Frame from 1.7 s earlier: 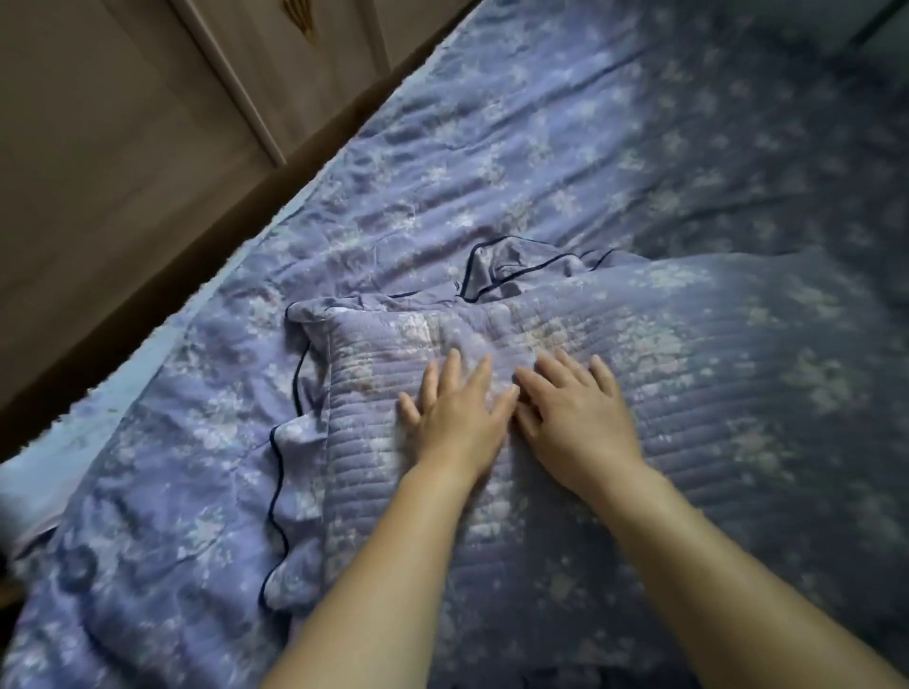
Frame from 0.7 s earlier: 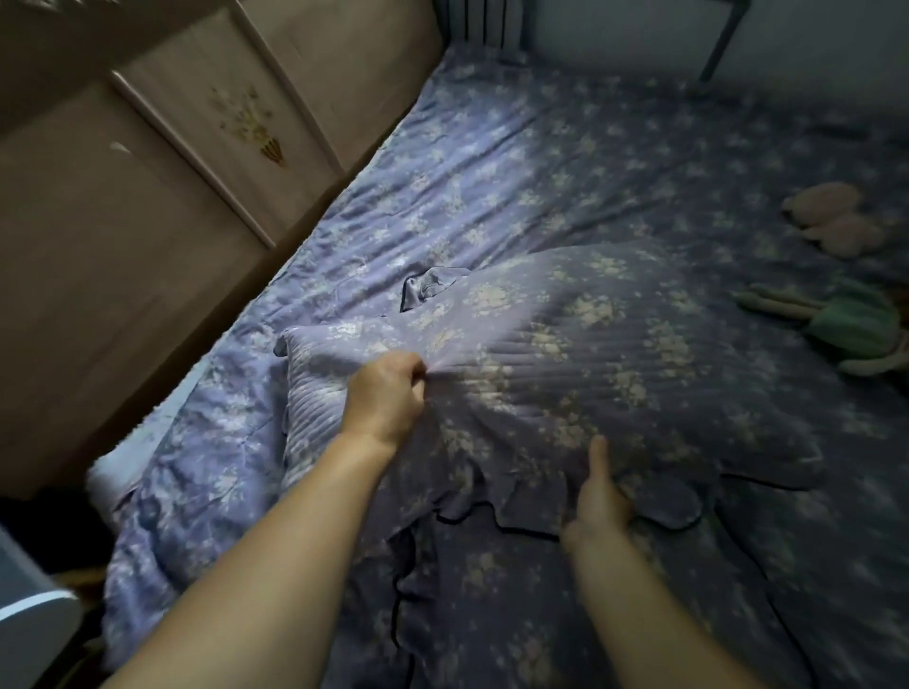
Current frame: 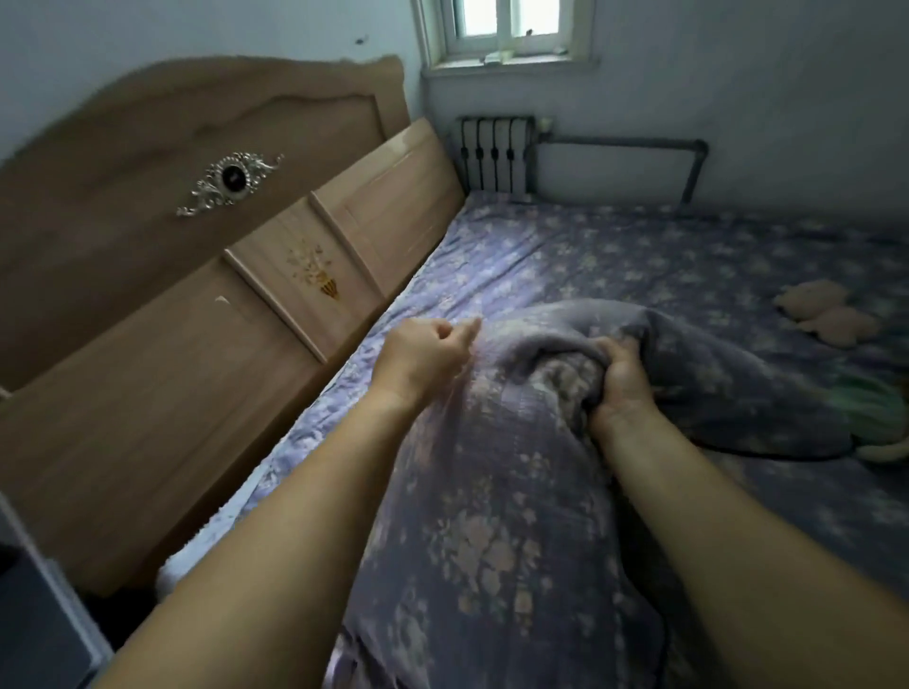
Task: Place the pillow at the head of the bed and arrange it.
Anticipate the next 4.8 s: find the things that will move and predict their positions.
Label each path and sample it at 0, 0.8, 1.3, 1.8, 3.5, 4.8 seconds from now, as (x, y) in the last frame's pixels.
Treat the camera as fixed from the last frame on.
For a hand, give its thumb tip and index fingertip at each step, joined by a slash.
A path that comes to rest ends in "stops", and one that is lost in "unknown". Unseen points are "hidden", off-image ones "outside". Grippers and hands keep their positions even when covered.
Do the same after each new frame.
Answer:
purple floral ruffled pillow: (525, 412) (457, 282) (449, 242) (443, 273) (431, 249) (428, 248)
left hand: (480, 315)/(462, 364) (360, 275)/(393, 292) (387, 209)/(391, 212) (439, 293)/(429, 273) (383, 252)/(380, 247) (430, 264)/(431, 265)
right hand: (589, 334)/(572, 352) (477, 198)/(478, 195) (485, 176)/(482, 183) (460, 284)/(484, 271) (470, 279)/(481, 278) (460, 319)/(459, 327)

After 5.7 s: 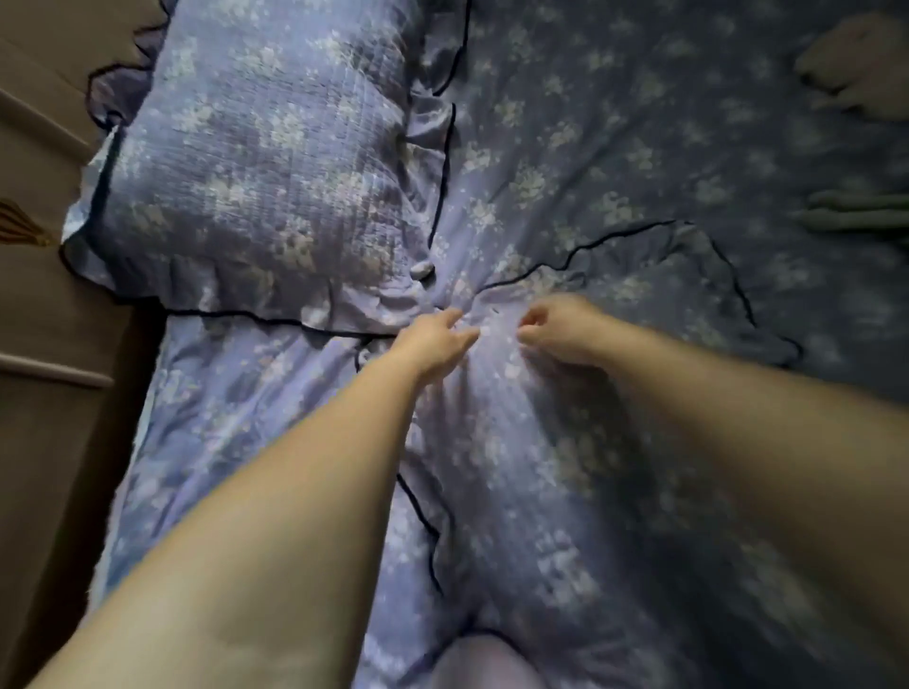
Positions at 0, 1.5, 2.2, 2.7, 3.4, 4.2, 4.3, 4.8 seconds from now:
purple floral ruffled pillow: (625, 469) (718, 564) (480, 542) stops
left hand: (477, 327)/(458, 314) outside (186, 589)/(133, 524) (366, 582)/(349, 531) (252, 553)/(219, 521) (330, 582)/(294, 539) (437, 580)/(408, 529) (580, 442)/(521, 385)

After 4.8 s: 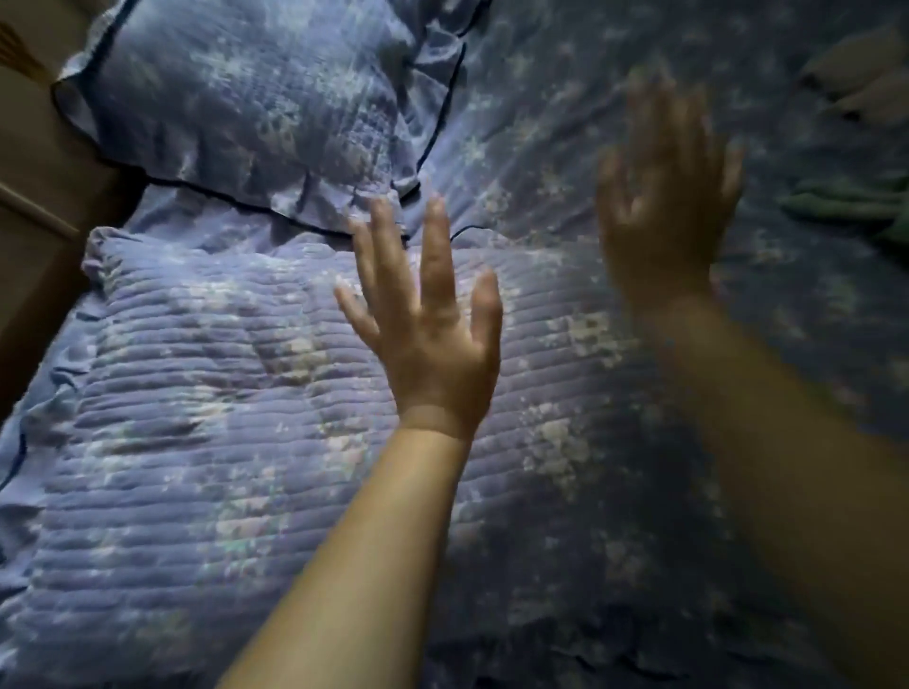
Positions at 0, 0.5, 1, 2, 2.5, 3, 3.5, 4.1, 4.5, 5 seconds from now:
purple floral ruffled pillow: (376, 448) (376, 448) (376, 448) (376, 448) (376, 448) (426, 431) (381, 431) (108, 414) (148, 407) (148, 407)
left hand: (498, 287)/(450, 225) (555, 347)/(526, 312) (574, 540)/(521, 428) (409, 506)/(356, 443) (274, 479)/(263, 411) (201, 465)/(221, 448) outside outside outside (1, 492)/outside
right hand: (594, 178)/(622, 112) (565, 292)/(569, 261) (577, 486)/(565, 401) (547, 451)/(571, 387) (479, 456)/(496, 390) (525, 405)/(527, 406) (525, 252)/(531, 252) outside (53, 271)/(85, 245) (129, 368)/(224, 348)

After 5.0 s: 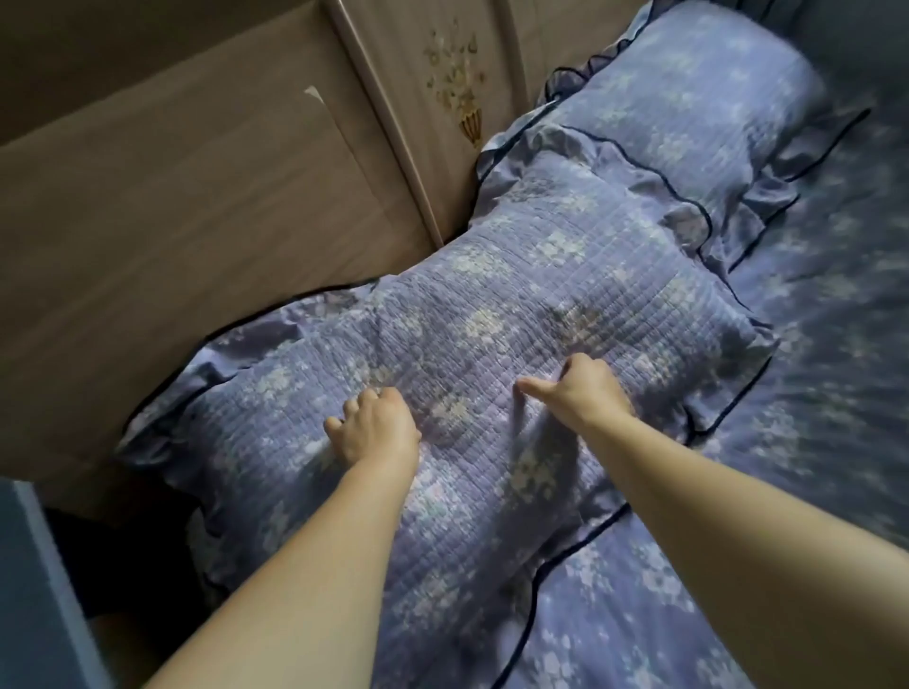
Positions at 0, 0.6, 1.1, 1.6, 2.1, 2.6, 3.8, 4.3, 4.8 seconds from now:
purple floral ruffled pillow: (462, 391) (459, 397) (442, 387) (418, 402) (407, 388) (434, 371) stops
left hand: (407, 420)/(384, 396) (413, 382)/(374, 352) (346, 344)/(343, 350) (403, 434)/(360, 394) (398, 454)/(347, 409) (437, 531)/(416, 481) outside outside outside
right hand: (513, 375)/(563, 384) (530, 388)/(606, 399) (549, 351)/(586, 329) (546, 393)/(582, 397) (511, 452)/(523, 475) (568, 532)/(585, 555) outside outside outside

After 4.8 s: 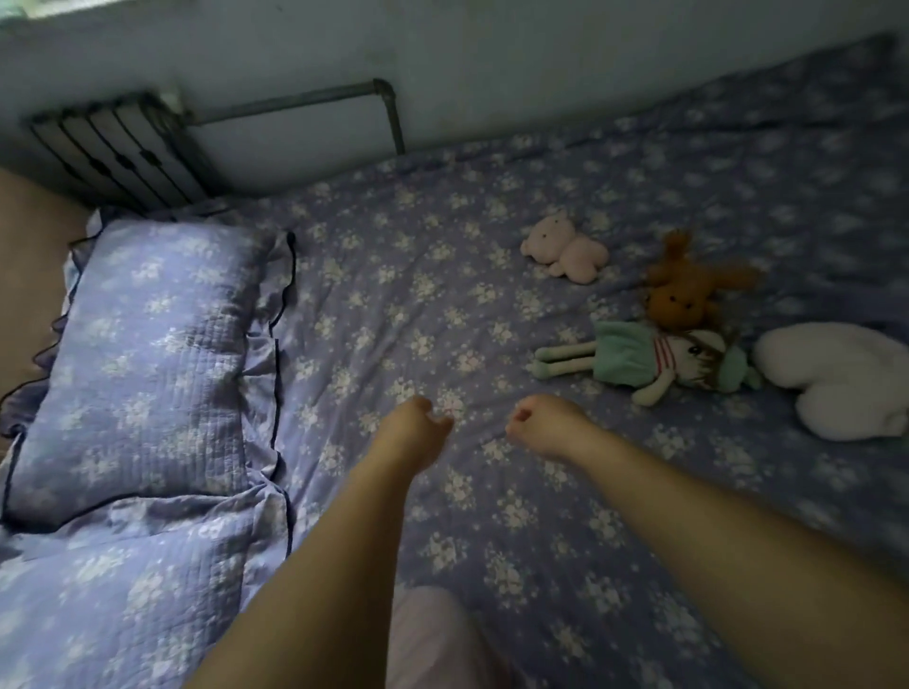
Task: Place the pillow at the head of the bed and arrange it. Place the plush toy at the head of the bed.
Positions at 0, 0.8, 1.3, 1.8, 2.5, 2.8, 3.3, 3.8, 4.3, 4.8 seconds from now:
plush doll in green dress and hat: (649, 357) (649, 357) (649, 357) (644, 373) (598, 261) (486, 185) (175, 85) (71, 90) outside outside
left hand: (449, 413)/(428, 398) (497, 303)/(486, 293) (574, 245)/(554, 245) (641, 286)/(627, 290) (607, 237)/(588, 195) (497, 170)/(474, 151) (145, 17)/(99, 2) outside outside outside
right hand: (507, 424)/(516, 439) (586, 362)/(590, 378) (671, 325)/(670, 331) (697, 338)/(743, 365) (639, 202)/(637, 168) (508, 77)/(490, 30) outside (27, 10)/outside outside outside

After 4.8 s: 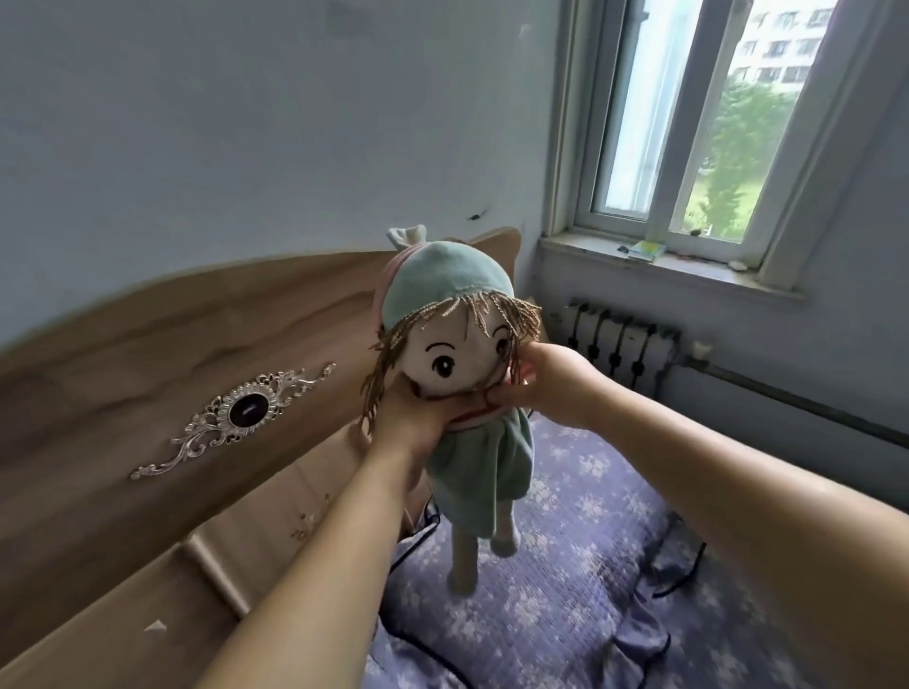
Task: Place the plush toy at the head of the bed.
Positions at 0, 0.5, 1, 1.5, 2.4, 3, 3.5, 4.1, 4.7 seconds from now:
plush doll in green dress and hat: (469, 415) (471, 393) (478, 371) (383, 389) (195, 488) (205, 497) (203, 489) (193, 486) hidden
left hand: (492, 405)/(459, 370) (493, 376)/(455, 343) (496, 349)/(453, 328) (399, 367)/(363, 346) (176, 497)/(154, 502) (193, 480)/(196, 476) (192, 488)/(166, 487) (267, 537)/(223, 539) outside
right hand: (489, 389)/(503, 367) (492, 371)/(501, 352) (494, 347)/(498, 327) (395, 367)/(408, 349) (205, 467)/(216, 446) (257, 460)/(262, 461) (244, 464)/(249, 457) (300, 516)/(305, 467) outside

